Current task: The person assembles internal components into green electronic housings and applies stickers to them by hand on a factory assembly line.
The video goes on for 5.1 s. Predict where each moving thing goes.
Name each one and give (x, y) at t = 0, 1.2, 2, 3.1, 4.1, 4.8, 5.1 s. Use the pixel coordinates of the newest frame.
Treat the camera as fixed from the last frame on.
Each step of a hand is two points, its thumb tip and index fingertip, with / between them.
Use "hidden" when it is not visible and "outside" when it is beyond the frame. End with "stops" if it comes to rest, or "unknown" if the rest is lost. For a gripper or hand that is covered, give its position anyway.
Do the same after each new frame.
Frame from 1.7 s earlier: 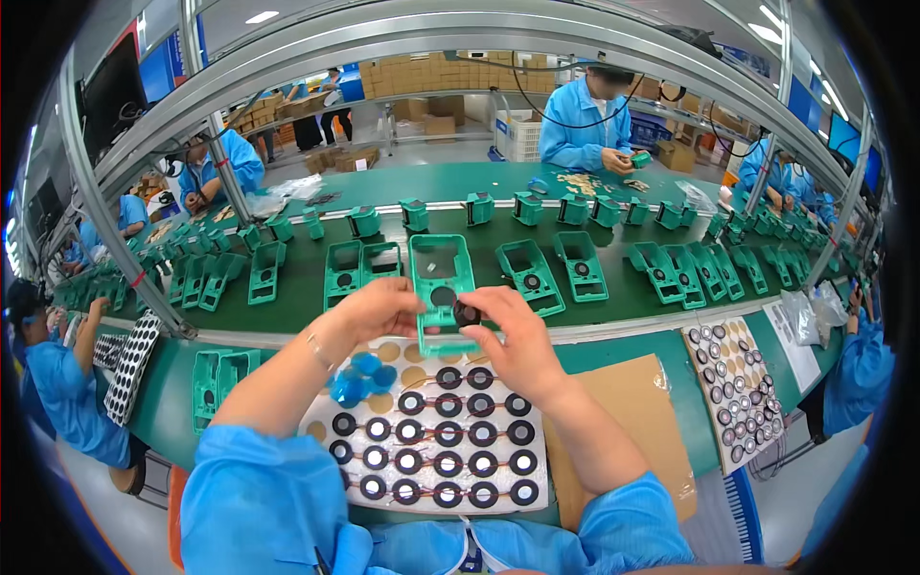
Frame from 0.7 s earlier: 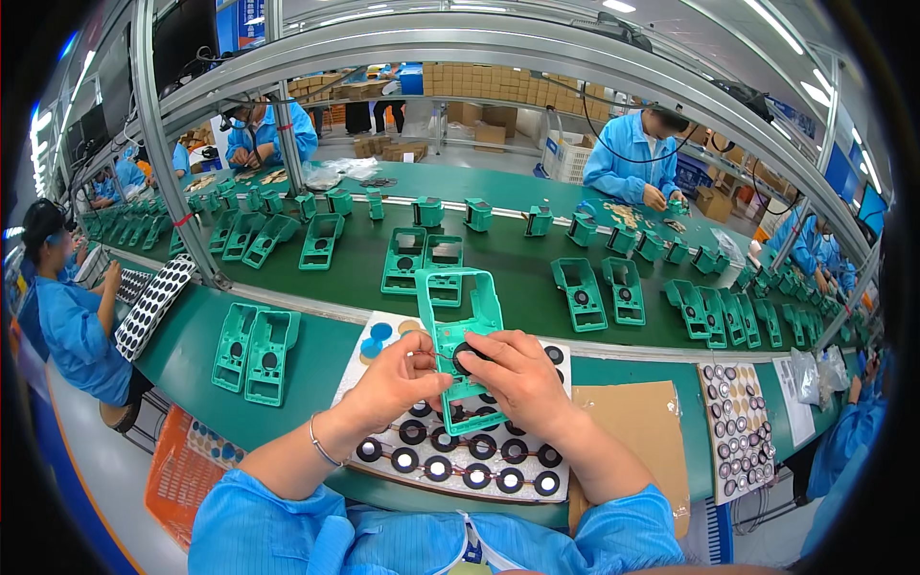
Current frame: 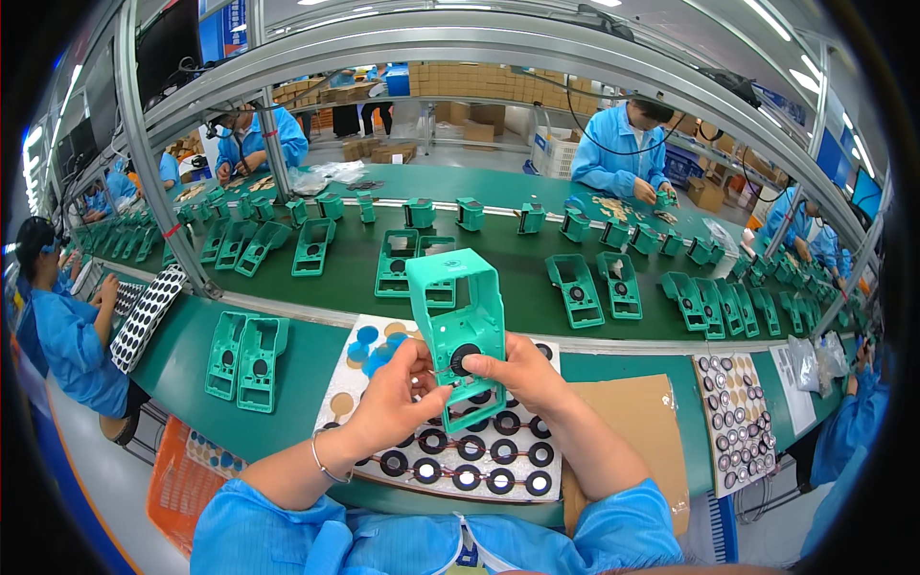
green plastic housing: (461, 339) (596, 277) stops
green plastic housing: (437, 266) (437, 266) (437, 266) (437, 266) (437, 266) (494, 274) (505, 260)
black round wired speaker: (466, 359) (595, 292) stops
black round wired speaker: (480, 365) (480, 365) (484, 333) (533, 290) (568, 271) (538, 281) (542, 284)
left hand: (448, 393)/(443, 359) (448, 370)/(444, 367) (459, 312)/(460, 317) (401, 340)/(399, 336) (478, 251)/(472, 249) (463, 279)/(464, 285) (469, 263)/(474, 263)
right hand: (468, 361)/(458, 343) (502, 320)/(502, 307) (479, 351)/(482, 319) (532, 303)/(536, 274) (571, 280)/(573, 256) (545, 291)/(545, 268) (535, 299)/(542, 280)

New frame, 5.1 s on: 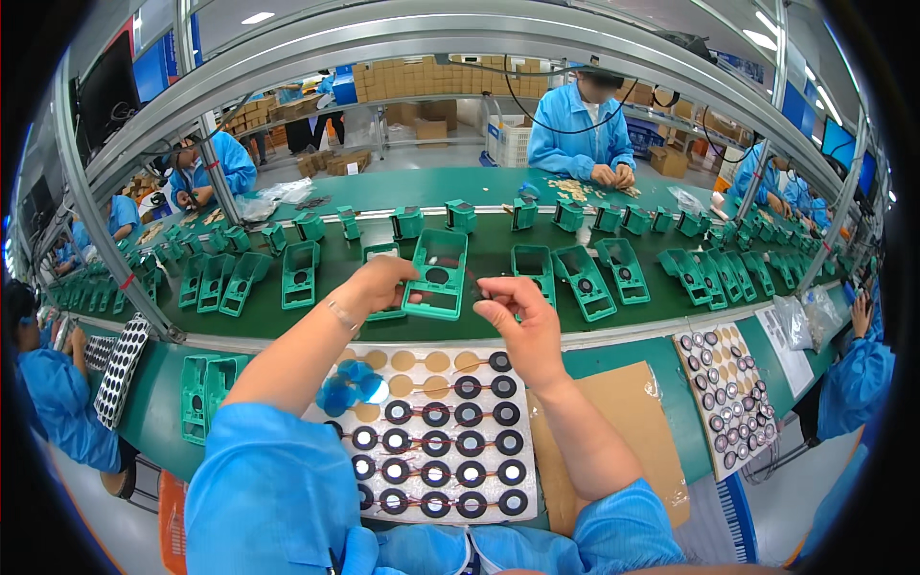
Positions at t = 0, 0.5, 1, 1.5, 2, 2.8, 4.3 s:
green plastic housing: (436, 273) (346, 379) (365, 364) (389, 358) (435, 335) (500, 299) (500, 299)
black round wired speaker: (484, 292) (420, 345) (419, 345) (420, 352) (441, 349) (500, 307) (500, 307)
black round wired speaker: (502, 361) (502, 361) (502, 361) (502, 361) (502, 361) (502, 361) (452, 340)
left hand: (416, 273)/(422, 273) (402, 368)/(396, 332) (405, 370)/(396, 331) (402, 383)/(392, 337) (425, 385)/(417, 331) (466, 332)/(463, 330) (436, 333)/(440, 338)
right hand: (479, 309)/(484, 287) (431, 364)/(422, 344) (430, 365)/(419, 344) (434, 356)/(444, 309) (444, 344)/(434, 324) (499, 298)/(501, 286) (459, 357)/(446, 320)

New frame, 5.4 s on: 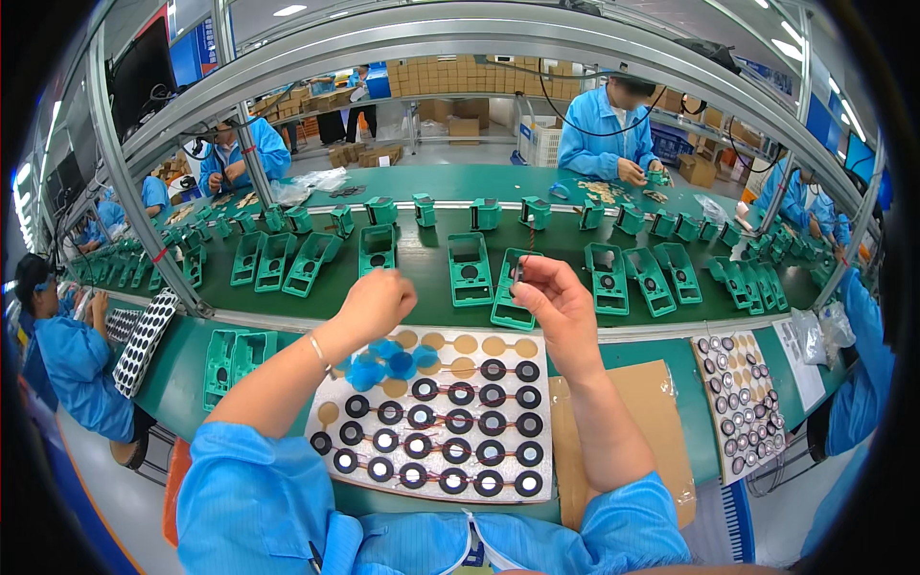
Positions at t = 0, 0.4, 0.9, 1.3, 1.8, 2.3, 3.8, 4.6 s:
green plastic housing: (469, 269) (476, 268) (449, 281) (418, 341) (404, 341) (382, 325) (394, 338) (399, 318)
black round wired speaker: (517, 276) (544, 263) (478, 294) (439, 341) (435, 343) (424, 340) (424, 356) (420, 342)
left hand: (408, 303)/(406, 302) (466, 278)/(455, 278) (428, 284)/(429, 285) (416, 355)/(412, 339) (414, 369)/(406, 344) (403, 373)/(389, 343) (386, 370)/(371, 374) (382, 357)/(361, 360)
right hand: (519, 289)/(521, 262) (543, 275)/(548, 256) (483, 311)/(485, 289) (447, 359)/(439, 341) (451, 370)/(430, 348) (439, 366)/(437, 327) (417, 356)/(433, 322) (412, 351)/(433, 311)

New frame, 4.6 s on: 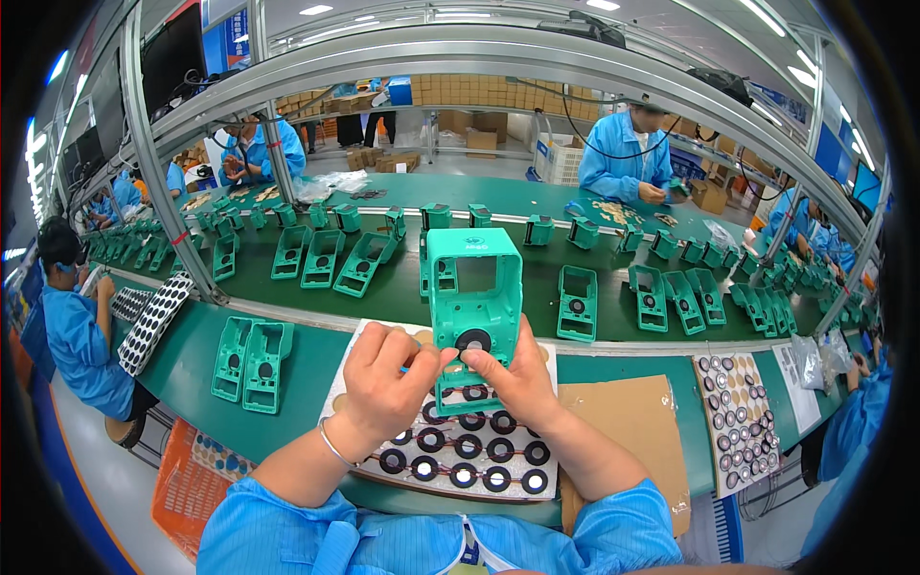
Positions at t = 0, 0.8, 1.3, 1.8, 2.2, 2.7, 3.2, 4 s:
green plastic housing: (474, 321) (472, 309) (477, 308) (472, 317) (474, 312) (483, 259) (526, 292) (526, 292)
black round wired speaker: (473, 345) (467, 337) (469, 335) (469, 329) (470, 327) (483, 259) (529, 295) (529, 295)
black round wired speaker: hidden hidden hidden hidden hidden (528, 373) (528, 373) (482, 361)
left hand: (441, 357)/(424, 358) (449, 331)/(446, 319) (450, 351)/(450, 325) (456, 350)/(451, 327) (468, 331)/(469, 317) (480, 257)/(476, 258) (502, 289)/(488, 279) (435, 368)/(450, 366)
right hand: (469, 353)/(485, 317) (462, 346)/(481, 317) (470, 339)/(483, 314) (475, 323)/(478, 307) (480, 320)/(481, 310) (525, 289)/(541, 274) (534, 314)/(534, 312) (485, 344)/(490, 344)

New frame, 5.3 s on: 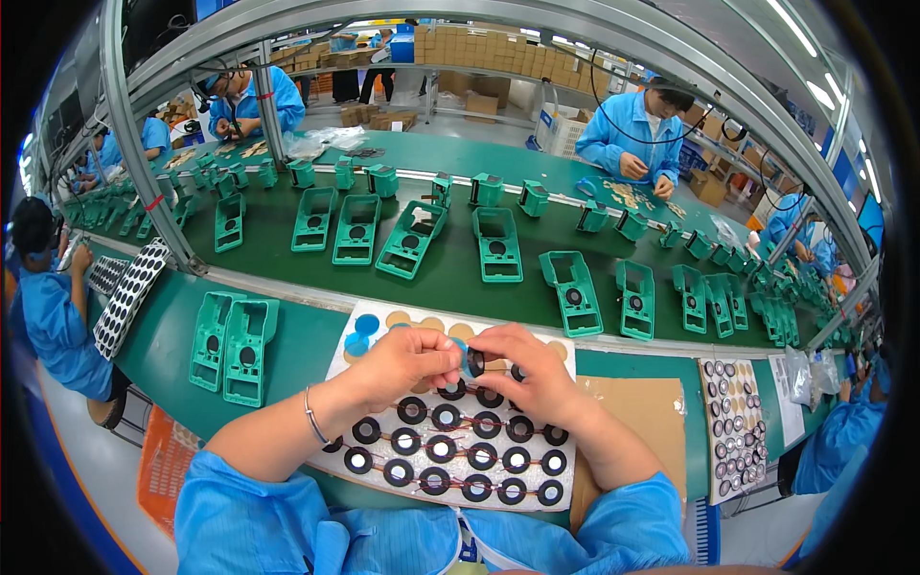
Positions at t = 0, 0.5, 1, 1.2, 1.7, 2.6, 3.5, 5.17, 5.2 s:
green plastic housing: (497, 244) (497, 244) (497, 244) (497, 244) (521, 248) (534, 293) (538, 288) (532, 265) (532, 265)
black round wired speaker: (476, 361) (529, 308) (567, 282) (583, 271) (572, 272) (512, 316) (521, 311) (524, 274) (524, 274)
black round wired speaker: (523, 370) (523, 370) (523, 370) (523, 370) (523, 370) hidden hidden (495, 341) (495, 341)
left hand: (455, 358)/(457, 364) (422, 329)/(424, 327) (453, 326)/(449, 322) (472, 282)/(468, 279) (498, 260)/(492, 263) (487, 339)/(483, 320) (497, 340)/(493, 321) (482, 328)/(495, 329) (484, 328)/(496, 329)
right hand: (482, 382)/(474, 345) (530, 331)/(530, 294) (566, 302)/(570, 272) (579, 291)/(586, 264) (568, 288)/(573, 267) (514, 340)/(508, 320) (540, 309)/(561, 283) (494, 359)/(495, 322) (495, 359)/(496, 323)

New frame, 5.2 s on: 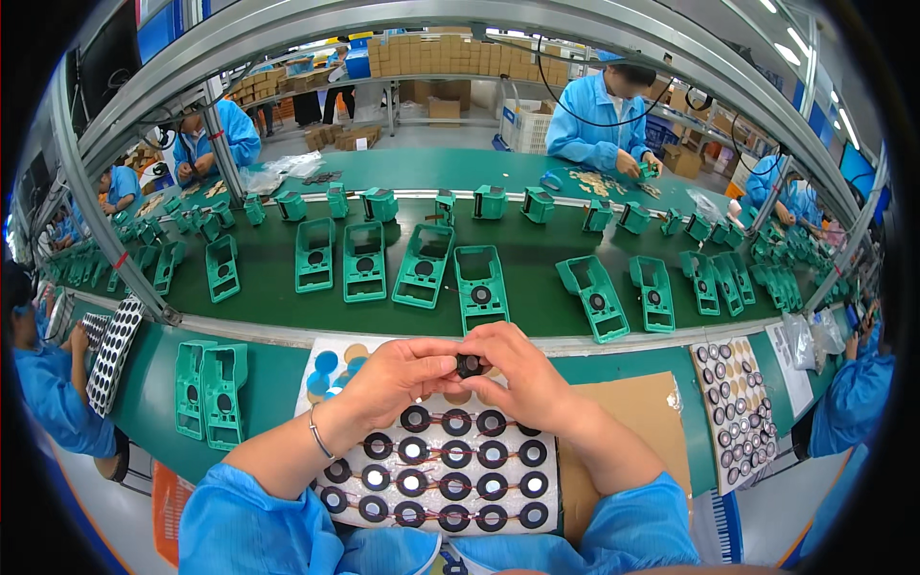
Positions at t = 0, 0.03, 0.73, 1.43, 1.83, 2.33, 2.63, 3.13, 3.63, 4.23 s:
green plastic housing: (424, 264) (424, 264) (424, 264) (424, 264) (454, 264) (431, 255) (416, 352) (403, 350) (394, 340) (437, 303)
black round wired speaker: (469, 365) (469, 365) (504, 312) (507, 298) (501, 296) (492, 311) (440, 348) (445, 357) (443, 351) (465, 309)
round blue backing film: hidden hidden (419, 379) (428, 352) (428, 352) (428, 352) hidden hidden hidden hidden
left hand: (451, 355)/(467, 353) (452, 354)/(468, 353) (425, 368)/(425, 367) (423, 267)/(417, 268) (432, 276)/(422, 276) (409, 278)/(412, 272) (421, 371)/(427, 357) (426, 383)/(438, 358) (423, 382)/(434, 349) (438, 328)/(440, 306)
right hand: (469, 387)/(464, 347) (470, 386)/(465, 347) (507, 328)/(504, 293) (516, 308)/(510, 286) (509, 310)/(503, 285) (490, 333)/(495, 299) (463, 370)/(454, 347) (468, 380)/(444, 361) (468, 355)/(491, 302) (483, 311)/(473, 309)

